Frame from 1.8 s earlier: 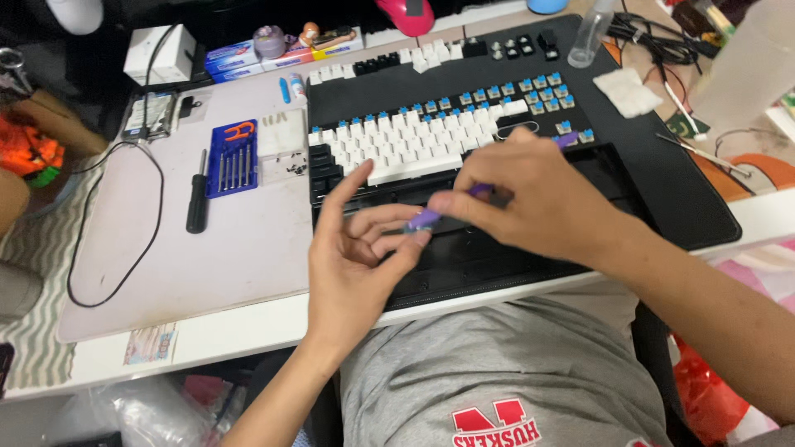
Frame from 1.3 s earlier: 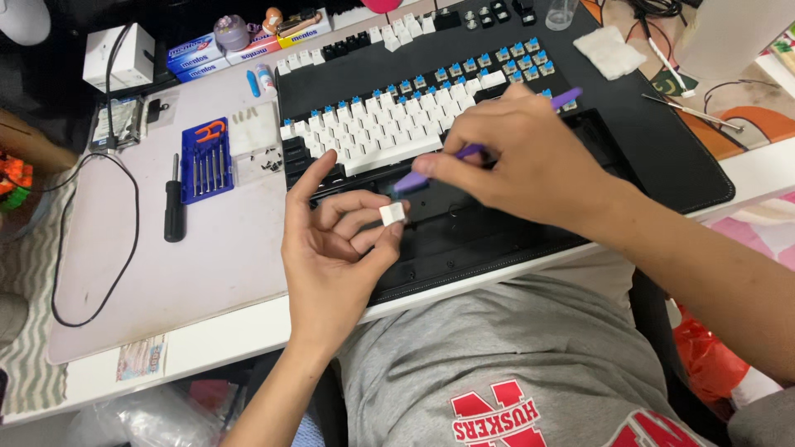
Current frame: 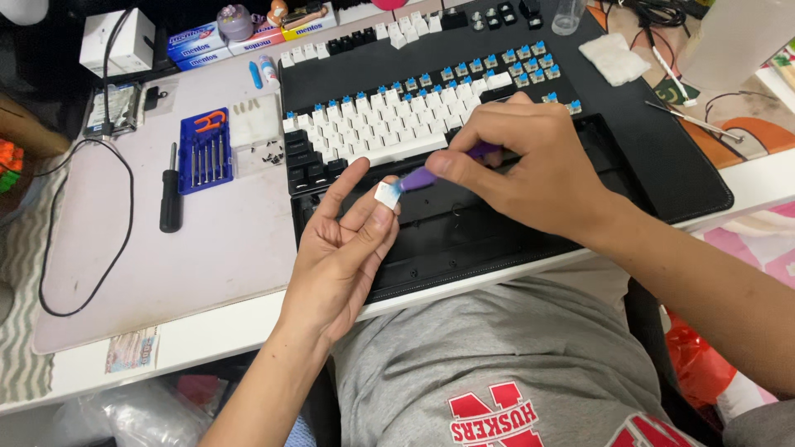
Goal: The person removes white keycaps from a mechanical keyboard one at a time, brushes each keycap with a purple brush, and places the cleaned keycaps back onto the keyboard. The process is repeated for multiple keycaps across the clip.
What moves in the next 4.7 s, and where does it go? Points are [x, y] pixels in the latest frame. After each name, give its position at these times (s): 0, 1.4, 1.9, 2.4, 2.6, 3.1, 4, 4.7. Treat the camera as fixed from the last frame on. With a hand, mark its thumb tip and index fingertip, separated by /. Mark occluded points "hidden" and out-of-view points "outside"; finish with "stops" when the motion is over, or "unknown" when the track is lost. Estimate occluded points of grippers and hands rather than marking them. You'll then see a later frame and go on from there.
purple toothbrush: [475, 154] [453, 178] [468, 155] [452, 178] [477, 142] [470, 173] stops
white keycap: [388, 194] [393, 195] [396, 200] [393, 195] [397, 198] [401, 198] [402, 217] [397, 211]
left hand: [385, 218]/[365, 162] [393, 233]/[384, 183] [394, 225]/[391, 187] [388, 227]/[387, 182] [390, 223]/[391, 184] [400, 220]/[359, 160] [413, 226]/[343, 145] [412, 223]/[325, 136]
right hand: [431, 160]/[455, 172] [398, 204]/[432, 197] [400, 180]/[445, 178] [401, 207]/[435, 195] [432, 141]/[456, 160] [419, 160]/[446, 200] [414, 195]/[452, 192] [413, 204]/[449, 199]

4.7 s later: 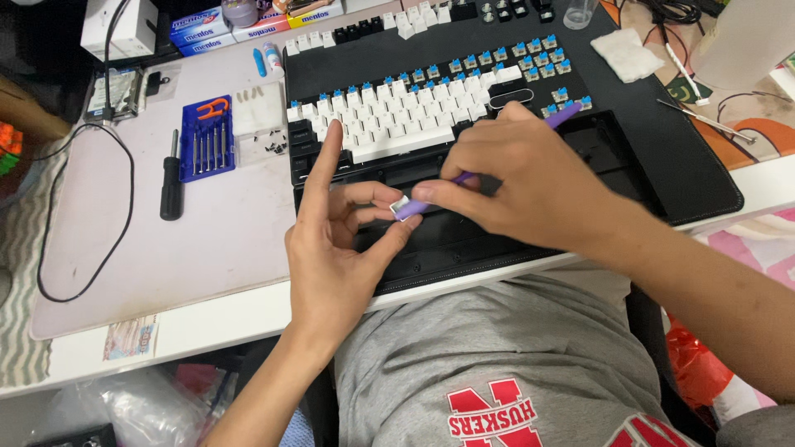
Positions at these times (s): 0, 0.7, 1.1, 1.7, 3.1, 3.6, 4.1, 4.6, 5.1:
purple toothbrush: [478, 168] [461, 217] [448, 47] [432, 71] [406, 7] [462, 134] [503, 113] [500, 139] [484, 158]
white keycap: [401, 206] [412, 197] hidden hidden hidden hidden [408, 88] stops
white keycap: hidden hidden hidden hidden hidden [411, 157] [399, 209] stops
left hand: [415, 218]/[329, 127] [399, 198]/[421, 188] [429, 240]/[441, 220] [454, 281]/[467, 268] [453, 284]/[464, 272] [414, 225]/[384, 180] [411, 223]/[387, 173] [406, 224]/[372, 166] [406, 221]/[367, 162]
right hand: [417, 199]/[454, 195] [412, 205]/[401, 187] [416, 80]/[422, 57] [421, 93]/[408, 87] [394, 36]/[413, 29] [418, 172]/[408, 136] [488, 96]/[491, 116] [445, 164]/[485, 153] [427, 174]/[466, 173]

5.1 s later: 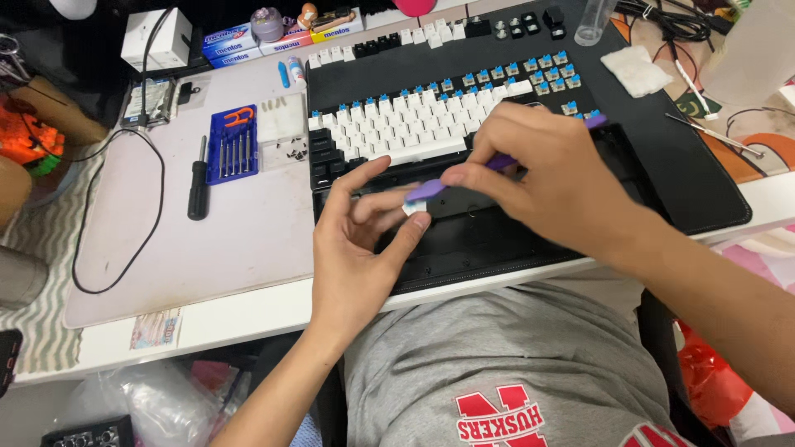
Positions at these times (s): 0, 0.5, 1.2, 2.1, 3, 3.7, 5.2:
purple toothbrush: [499, 161] [488, 171] [493, 167] [485, 169] [508, 167] [514, 161] [514, 158]
white keycap: [415, 206] [419, 212] [407, 201] [394, 186] [427, 217] [428, 220] [412, 217]
left hand: [424, 220]/[388, 164] [428, 228]/[388, 164] [412, 213]/[411, 187] [396, 202]/[402, 187] [436, 230]/[389, 174] [436, 236]/[388, 175] [431, 226]/[383, 172]
right hand: [445, 176]/[482, 175] [431, 191]/[465, 185] [443, 175]/[476, 178] [438, 169]/[470, 178] [447, 189]/[485, 180] [453, 196]/[495, 186] [454, 179]/[494, 168]

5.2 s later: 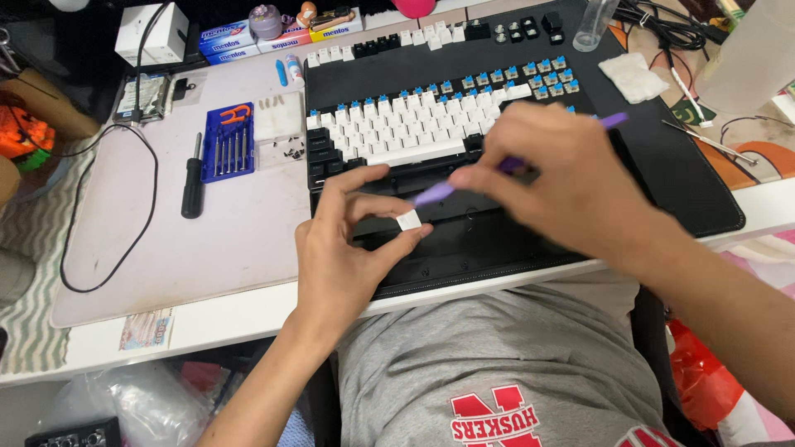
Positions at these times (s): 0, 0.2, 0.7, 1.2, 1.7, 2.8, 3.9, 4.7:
purple toothbrush: [512, 163] [493, 184] [502, 177] [492, 182] [516, 151] [464, 78] [457, 75] [443, 30]
white keycap: [409, 220] [409, 220] [417, 223] [411, 212] [420, 217] hidden hidden [441, 97]
left hand: [428, 229]/[382, 174] [429, 230]/[389, 187] [424, 235]/[403, 206] [424, 229]/[381, 179] [430, 232]/[384, 182] [446, 242]/[449, 226] [450, 244]/[450, 232] [423, 229]/[429, 210]
right hand: [452, 182]/[492, 173] [435, 209]/[467, 201] [440, 195]/[465, 191] [433, 206]/[458, 195] [461, 161]/[482, 162] [442, 99]/[447, 96] [434, 101]/[445, 102] [433, 53]/[434, 43]

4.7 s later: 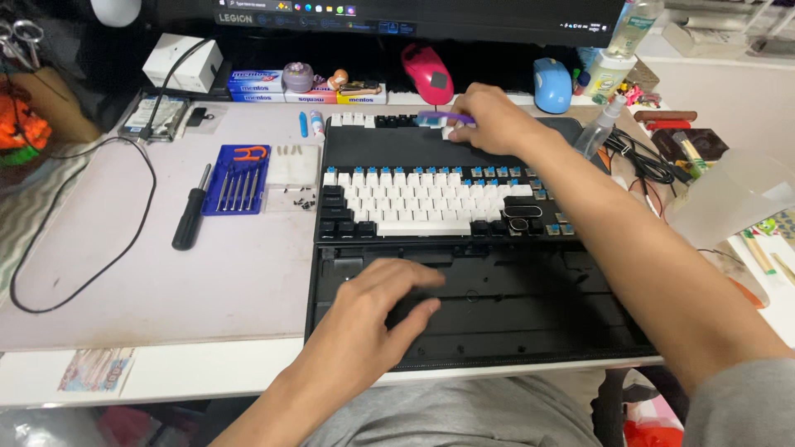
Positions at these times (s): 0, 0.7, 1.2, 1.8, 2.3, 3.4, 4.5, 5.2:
purple toothbrush: [462, 119] [516, 270] [523, 274] [502, 285] [513, 269] [532, 260] [509, 274] [535, 259]
white keycap: [447, 132] [438, 293] [434, 296] [435, 298] [437, 304] [433, 297] stops
left hand: [436, 304]/[443, 285] [442, 306]/[439, 287] [441, 311]/[437, 286] [437, 324]/[441, 294] [443, 315]/[443, 291] [443, 314]/[437, 290] [438, 313]/[417, 271] [443, 310]/[425, 283]
right hand: [451, 136]/[452, 128] [483, 320]/[486, 269] [455, 304]/[486, 293] [426, 314]/[468, 309] [440, 286]/[483, 292] [467, 267]/[502, 279] [439, 294]/[476, 296] [463, 265]/[496, 273]

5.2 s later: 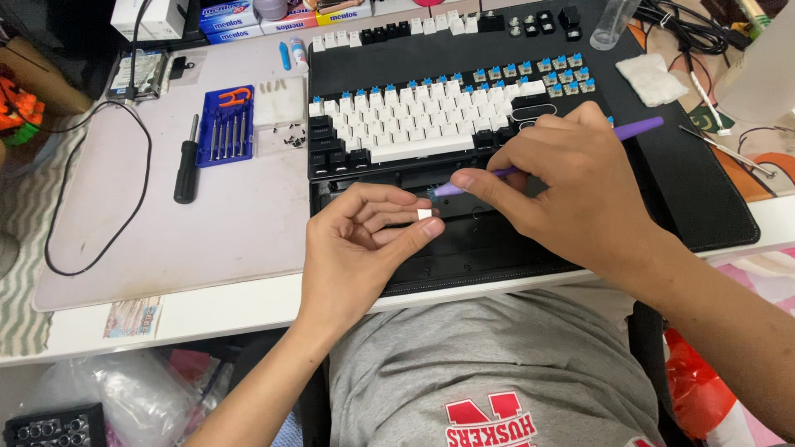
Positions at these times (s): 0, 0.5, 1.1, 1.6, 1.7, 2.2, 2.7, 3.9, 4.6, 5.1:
purple toothbrush: [537, 161] [502, 188] [514, 180] [504, 191] [502, 196] [512, 178] [500, 233] [484, 81] [473, 12] [463, 27]
left hand: [436, 230]/[415, 205] [438, 241]/[397, 147] [424, 223]/[385, 131] [427, 229]/[388, 149] [425, 230]/[383, 148] [420, 216]/[403, 158] [425, 210]/[425, 169] [440, 244]/[455, 224] [444, 248]/[457, 237] [444, 249]/[457, 238]
right hand: [455, 180]/[495, 185] [437, 212]/[473, 214] [456, 188]/[482, 198] [452, 192]/[464, 212] [451, 192]/[460, 215] [464, 190]/[478, 199] [444, 237]/[435, 216] [478, 87]/[475, 97] [464, 25]/[453, 6] [442, 49]/[458, 35]

